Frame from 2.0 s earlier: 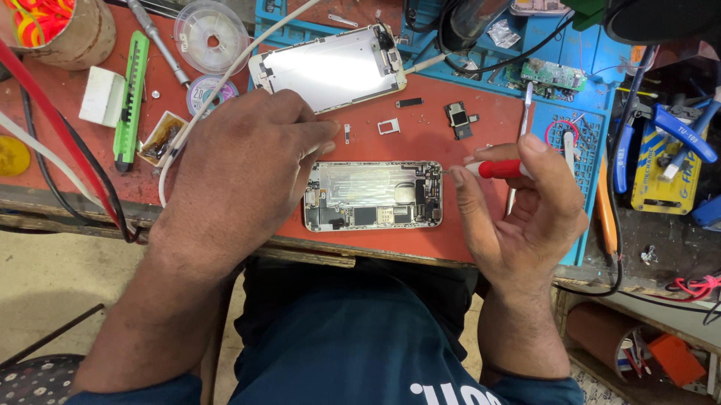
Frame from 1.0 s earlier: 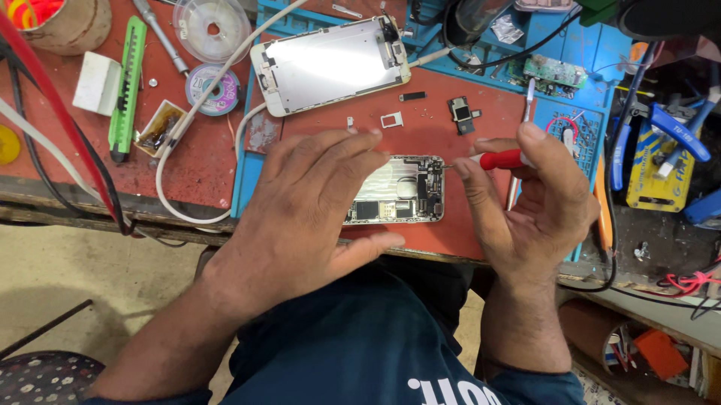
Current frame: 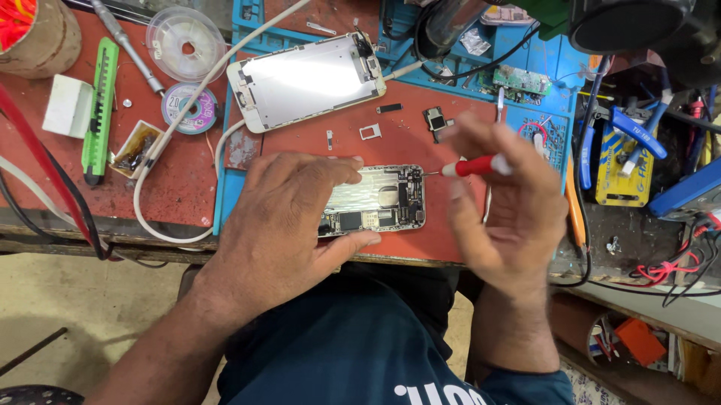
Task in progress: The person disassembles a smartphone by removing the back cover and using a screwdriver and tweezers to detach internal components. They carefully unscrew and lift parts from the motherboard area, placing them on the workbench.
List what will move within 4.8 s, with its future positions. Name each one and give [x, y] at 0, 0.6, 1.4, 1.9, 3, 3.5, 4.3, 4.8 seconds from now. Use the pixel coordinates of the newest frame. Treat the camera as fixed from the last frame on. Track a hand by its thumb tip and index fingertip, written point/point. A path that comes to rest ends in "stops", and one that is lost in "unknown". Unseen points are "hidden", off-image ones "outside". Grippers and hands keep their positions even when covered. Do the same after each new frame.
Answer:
red and white screwdriver: [471, 166] [476, 164] [522, 180] [492, 177] [502, 200] [496, 200] [495, 197] [505, 199]
open smartphone body: [360, 201] [360, 200] [369, 198] [382, 201] [361, 200] stops
left hand: [370, 241]/[350, 170] [370, 242]/[351, 171] [390, 236]/[375, 165] [412, 241]/[404, 166] [294, 150]/[290, 141] [297, 152]/[292, 139] [287, 161]/[292, 147] [295, 160]/[296, 142]
right hand: [442, 180]/[501, 127] [446, 179]/[519, 126] [482, 177]/[588, 161] [461, 182]/[543, 160] [466, 200]/[572, 184] [463, 199]/[562, 181] [463, 196]/[560, 176] [475, 199]/[572, 181]

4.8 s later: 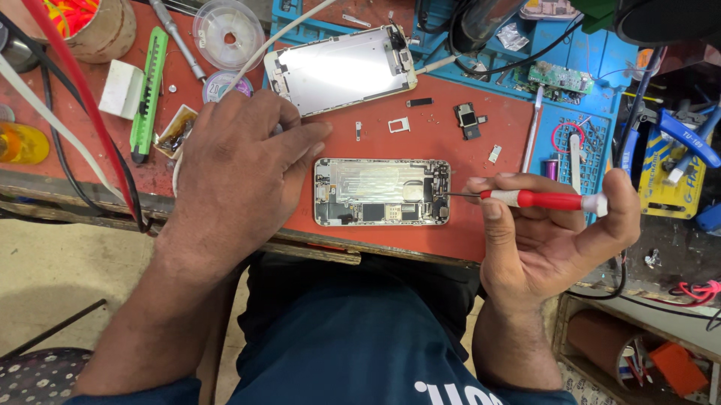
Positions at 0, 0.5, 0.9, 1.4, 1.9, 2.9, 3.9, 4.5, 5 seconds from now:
red and white screwdriver: [530, 199] [528, 193] [511, 193] [489, 176] [505, 175] [508, 174] [541, 199] [526, 188] [531, 189]
left hand: [320, 150]/[322, 131] [356, 185]/[353, 166] [402, 236]/[399, 171] [397, 234]/[387, 175] [395, 234]/[376, 183] [398, 234]/[375, 193] [438, 218]/[426, 189] [326, 142]/[324, 129] [338, 136]/[334, 120]
right hand: [498, 197]/[603, 183] [496, 193]/[594, 184] [475, 191]/[564, 182] [461, 190]/[521, 161] [478, 185]/[547, 150] [474, 188]/[561, 149] [506, 204]/[631, 192] [491, 196]/[608, 176] [497, 194]/[616, 178]

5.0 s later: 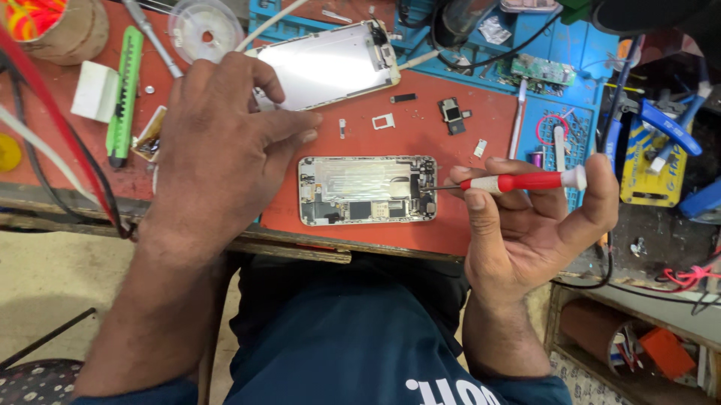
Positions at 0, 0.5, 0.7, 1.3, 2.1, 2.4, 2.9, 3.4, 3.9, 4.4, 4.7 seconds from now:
red and white screwdriver: [510, 182] [543, 209] [557, 233] [453, 299] [467, 235] [457, 221] [472, 200] [423, 193] [401, 187] [417, 186] [409, 191]
open smartphone body: [367, 190] [367, 190] [367, 190] [405, 195] [421, 217] [417, 205] [407, 205] [382, 206] [376, 206] [374, 208] [370, 210]
left hand: [316, 136]/[311, 120] [302, 156]/[320, 136] [306, 173]/[326, 137] [395, 231]/[412, 149] [404, 252]/[379, 151] [368, 243]/[352, 114] [376, 237]/[343, 95] [369, 237]/[340, 96] stops
right hand: [477, 188]/[591, 168] [511, 211]/[631, 202] [525, 233]/[643, 226] [441, 298]/[480, 250] [423, 265]/[454, 183] [428, 252]/[451, 174] [445, 201]/[469, 181] [400, 197]/[443, 165] [378, 198]/[410, 160] [392, 194]/[448, 150] [385, 197]/[427, 163]

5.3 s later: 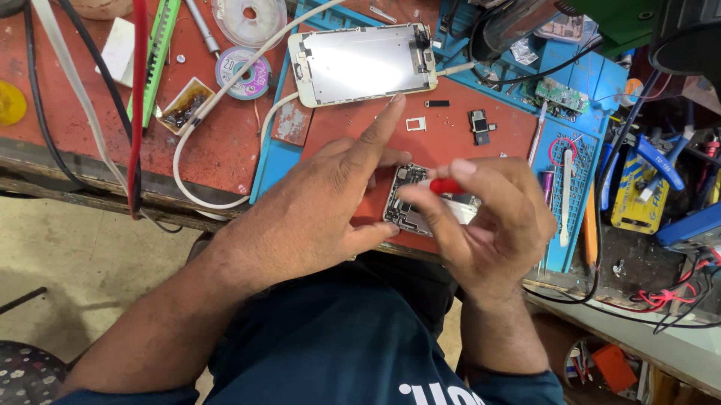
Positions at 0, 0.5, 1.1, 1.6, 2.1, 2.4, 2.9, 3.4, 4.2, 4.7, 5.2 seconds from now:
red and white screwdriver: [445, 186] [452, 191] [459, 188] [499, 197] [502, 203] [505, 198] [482, 180] [484, 179] [479, 181] [471, 177] [448, 175]
open smartphone body: [428, 208] [432, 208] [446, 208] [455, 208] [455, 208] [455, 208] [455, 208] [455, 208] [455, 208] [439, 207] [424, 207]
left hand: [399, 234]/[397, 88] [398, 235]/[400, 85] [395, 236]/[396, 85] [399, 231]/[410, 135] [389, 199]/[391, 186] [336, 140]/[335, 124] [342, 140]/[339, 121] [308, 141]/[320, 91] [320, 139]/[321, 68] [397, 242]/[394, 116] [393, 243]/[389, 120]
right hand: [415, 203]/[461, 157] [415, 201]/[480, 155] [423, 200]/[502, 155] [458, 203]/[578, 178] [463, 206]/[582, 184] [467, 200]/[577, 181] [448, 185]/[542, 161] [454, 184]/[543, 159] [452, 184]/[545, 152] [443, 182]/[531, 155] [417, 179]/[481, 153]

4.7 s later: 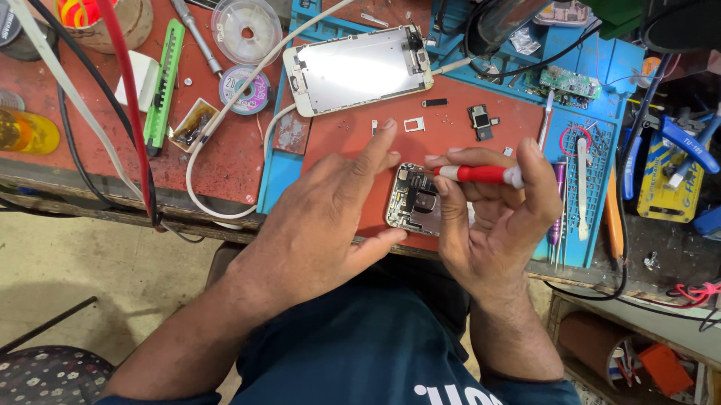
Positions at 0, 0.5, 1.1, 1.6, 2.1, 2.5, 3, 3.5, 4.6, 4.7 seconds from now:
red and white screwdriver: [469, 173] [444, 173] [445, 169] [458, 167] [459, 166] [464, 166] [503, 173] [488, 184] [486, 173] [482, 172]
left hand: [400, 242]/[385, 119] [397, 243]/[383, 123] [395, 243]/[383, 133] [393, 243]/[351, 237] [394, 243]/[353, 235] [393, 242]/[353, 237] [399, 239]/[375, 201] [392, 204]/[387, 189] [347, 168]/[346, 154] [368, 193]/[368, 156]
right hand: [443, 180]/[523, 148] [416, 179]/[471, 149] [428, 178]/[474, 122] [435, 177]/[496, 118] [428, 182]/[495, 135] [435, 182]/[513, 132] [467, 180]/[582, 148] [453, 193]/[568, 151] [456, 181]/[553, 148] [452, 180]/[546, 149]

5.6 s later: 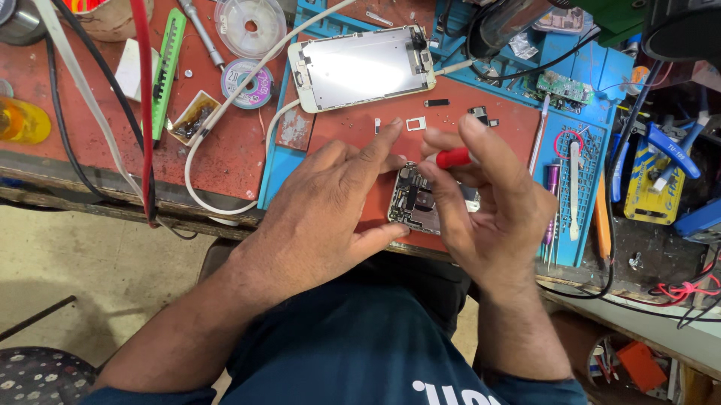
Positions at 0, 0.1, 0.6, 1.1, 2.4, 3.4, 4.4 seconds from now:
red and white screwdriver: [451, 159] [447, 152] [460, 155] [464, 157] [481, 161] [494, 172] [561, 218]
open smartphone body: [430, 206] [429, 204] [437, 201] [444, 201] [439, 203] [446, 203] [446, 203]
left hand: [403, 240]/[394, 114] [402, 239]/[392, 115] [403, 238]/[390, 110] [401, 241]/[390, 112] [404, 232]/[394, 118] [404, 221]/[395, 129] [351, 146]/[348, 136]
right hand: [423, 168]/[470, 119] [420, 168]/[465, 115] [434, 170]/[490, 107] [435, 171]/[504, 113] [450, 172]/[536, 134] [457, 179]/[551, 148] [523, 213]/[643, 210]

